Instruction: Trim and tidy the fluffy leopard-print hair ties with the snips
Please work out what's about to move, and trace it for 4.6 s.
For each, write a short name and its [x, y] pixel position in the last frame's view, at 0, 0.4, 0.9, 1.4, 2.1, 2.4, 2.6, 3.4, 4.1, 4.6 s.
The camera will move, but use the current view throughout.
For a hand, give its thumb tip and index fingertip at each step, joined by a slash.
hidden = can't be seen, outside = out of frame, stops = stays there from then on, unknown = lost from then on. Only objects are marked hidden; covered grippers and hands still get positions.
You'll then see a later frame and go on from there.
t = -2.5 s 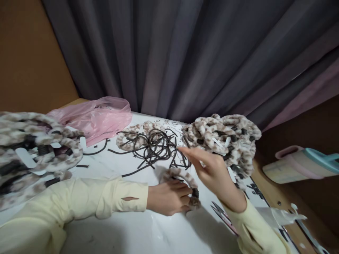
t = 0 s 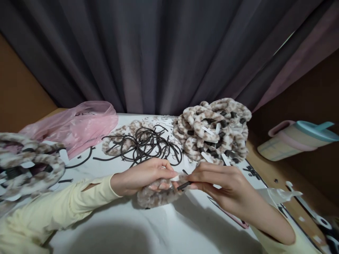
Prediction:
fluffy leopard-print hair tie: [160, 193] [166, 191] [174, 185] [180, 192] [162, 185] [163, 171] [162, 175] [174, 173] [177, 180] [174, 180]
black cord: [184, 186] [182, 182] [183, 182] [184, 185] [180, 176] [172, 162] [170, 165] [176, 168] [183, 179] [182, 182]
left hand: [181, 174]/[174, 179] [186, 178]/[178, 184] [176, 183]/[172, 190] [182, 197]/[191, 190] [177, 162]/[174, 164] [167, 159]/[168, 155] [168, 158]/[168, 155] [171, 170]/[172, 174] [176, 190]/[185, 188] [178, 195]/[189, 192]
right hand: [194, 182]/[184, 183] [189, 178]/[180, 184] [196, 180]/[188, 181] [188, 182]/[177, 179] [185, 180]/[174, 174] [175, 179]/[170, 159] [170, 174]/[168, 157] [181, 172]/[188, 188] [196, 183]/[184, 184] [193, 181]/[184, 186]

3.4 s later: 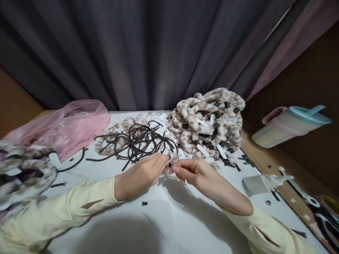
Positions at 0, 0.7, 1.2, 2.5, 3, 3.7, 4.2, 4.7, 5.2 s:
fluffy leopard-print hair tie: [168, 168] [172, 174] [169, 175] [170, 175] [174, 173] [165, 174] [162, 169] [167, 159] [171, 164]
black cord: [170, 162] [178, 173] [177, 176] [173, 173] [176, 168] [174, 164] [168, 159] [169, 165] [170, 166]
left hand: [165, 165]/[167, 169] [171, 184]/[181, 182] [173, 190]/[184, 185] [170, 197]/[178, 191] [168, 182]/[178, 181] [175, 164]/[167, 168] [168, 151]/[163, 157] [161, 155]/[163, 162] [167, 156]/[162, 164]
right hand: [174, 166]/[182, 182] [191, 176]/[179, 178] [188, 174]/[179, 180] [188, 181]/[183, 190] [193, 175]/[181, 178] [181, 166]/[171, 160] [166, 164]/[165, 170] [172, 171]/[175, 183] [185, 174]/[174, 178]

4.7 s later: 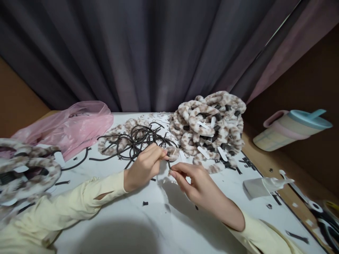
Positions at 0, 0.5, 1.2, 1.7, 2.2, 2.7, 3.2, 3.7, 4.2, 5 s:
fluffy leopard-print hair tie: [167, 159] [171, 164] [179, 176] [167, 174] [175, 169] [172, 168] [176, 164] [177, 161] [180, 157] [178, 157]
black cord: [169, 166] [170, 166] [177, 170] [173, 173] [178, 168] [172, 167] [176, 161] [177, 158] [181, 153] [183, 153]
left hand: [162, 156]/[164, 163] [168, 156]/[163, 165] [171, 174]/[179, 177] [177, 194]/[169, 194] [173, 174]/[178, 172] [167, 170]/[174, 173] [172, 162]/[175, 161] [175, 160]/[179, 160] [179, 154]/[179, 158] [182, 149]/[173, 159]
right hand: [173, 172]/[175, 183] [185, 174]/[175, 178] [176, 163]/[178, 174] [184, 189]/[180, 191] [180, 172]/[178, 175] [177, 170]/[171, 171] [186, 165]/[176, 164] [186, 162]/[177, 166] [187, 156]/[179, 162] [185, 154]/[183, 162]

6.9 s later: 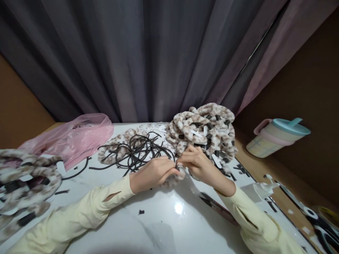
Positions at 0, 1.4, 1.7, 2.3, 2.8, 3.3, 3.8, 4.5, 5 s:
fluffy leopard-print hair tie: [173, 175] [164, 170] [174, 167] [181, 160] [181, 162] [180, 163] [177, 160] [169, 178] [168, 175]
black cord: [176, 164] [172, 159] [175, 163] [178, 168] [170, 178] [171, 177] [171, 160] [174, 158] [171, 161]
left hand: [179, 171]/[172, 178] [171, 143]/[165, 162] [177, 152]/[167, 173] [181, 173]/[174, 172] [177, 169]/[174, 162] [172, 162]/[174, 159] [171, 158]/[169, 162] [176, 161]/[169, 169] [174, 155]/[167, 163]
right hand: [180, 160]/[179, 169] [172, 161]/[168, 165] [174, 162]/[169, 160] [172, 167]/[168, 161] [168, 168]/[180, 192] [169, 165]/[175, 182] [178, 167]/[171, 168] [182, 158]/[175, 164] [183, 153]/[176, 144]

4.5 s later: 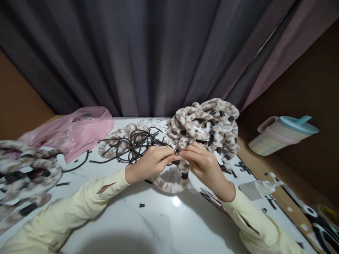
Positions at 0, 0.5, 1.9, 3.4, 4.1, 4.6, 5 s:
fluffy leopard-print hair tie: [171, 174] [169, 171] [175, 157] [169, 163] stops
black cord: [176, 153] [173, 157] [171, 162] [174, 158] [174, 152] [174, 156] [173, 157]
left hand: [178, 156]/[170, 164] [176, 150]/[169, 158] [173, 153]/[174, 153] [176, 153]/[169, 159] [174, 148]/[167, 154] [168, 151]/[169, 154] [167, 153]/[169, 157]
right hand: [185, 153]/[177, 160] [186, 149]/[179, 139] [171, 159]/[176, 176] [188, 153]/[178, 144] [171, 156]/[174, 170] [168, 158]/[178, 174] [168, 158]/[180, 173]

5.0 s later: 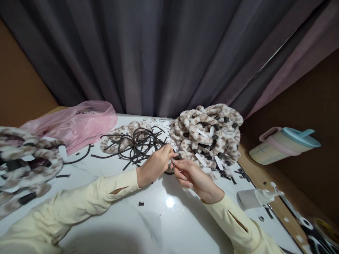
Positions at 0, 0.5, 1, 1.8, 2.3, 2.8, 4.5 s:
fluffy leopard-print hair tie: [172, 161] [164, 168] [165, 174] [166, 188] [159, 203] [159, 204] [162, 203]
black cord: [177, 158] [173, 154] [176, 163] [171, 175] [169, 187] stops
left hand: [171, 154]/[173, 158] [173, 148]/[167, 152] [176, 155]/[172, 159] [167, 170]/[168, 176] [167, 185]/[168, 185] [162, 178]/[166, 177] [164, 189]/[165, 187]
right hand: [172, 159]/[183, 175] [179, 160]/[179, 154] [176, 165]/[179, 169] [170, 177]/[165, 166] [171, 191]/[166, 189] [168, 194]/[169, 172] [177, 191]/[170, 185]

